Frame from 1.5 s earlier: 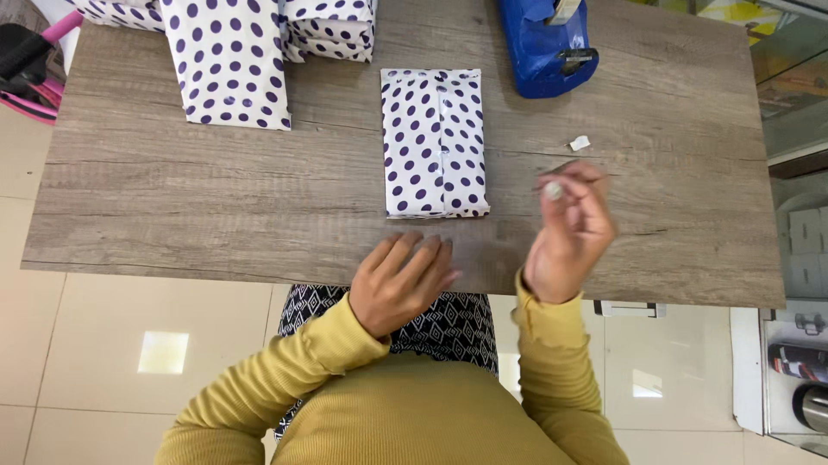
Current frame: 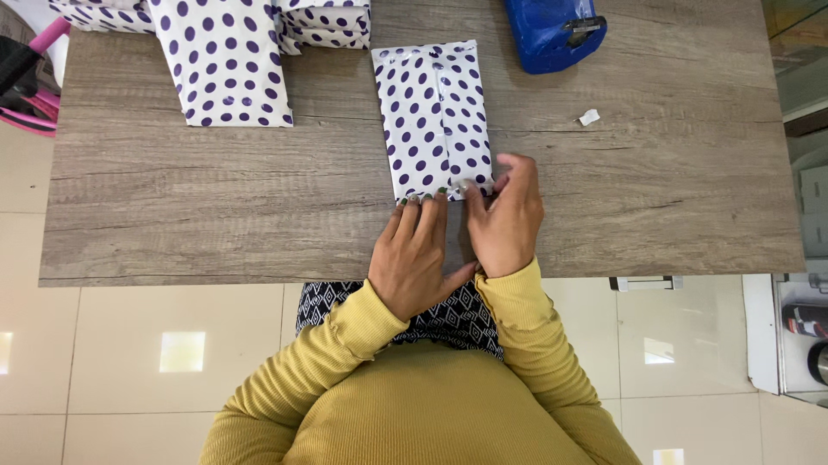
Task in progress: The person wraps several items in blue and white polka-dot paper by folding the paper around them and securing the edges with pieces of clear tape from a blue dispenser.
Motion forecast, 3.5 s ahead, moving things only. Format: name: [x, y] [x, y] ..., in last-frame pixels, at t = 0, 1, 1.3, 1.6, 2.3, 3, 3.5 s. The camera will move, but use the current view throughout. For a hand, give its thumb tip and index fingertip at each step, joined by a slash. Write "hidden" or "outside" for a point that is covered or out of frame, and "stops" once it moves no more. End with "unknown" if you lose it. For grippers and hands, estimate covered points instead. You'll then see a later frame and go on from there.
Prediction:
flat polka-dot wrapped package: [433, 123] [442, 130] [419, 134] [400, 132] [349, 13] [352, 32] [452, 73]
pile of polka-dot wrapped packages: [222, 45] [222, 45] [222, 45] [222, 45] [222, 45] outside [269, 24]
left hand: [478, 269]/[439, 200] [398, 141]/[409, 135] [374, 113]/[386, 101] [157, 55]/[165, 35] outside outside outside
right hand: [471, 180]/[502, 158] [498, 113]/[488, 102] [487, 109]/[481, 111] [460, 160]/[438, 131] [383, 40]/[377, 39] outside [483, 36]/[476, 33]

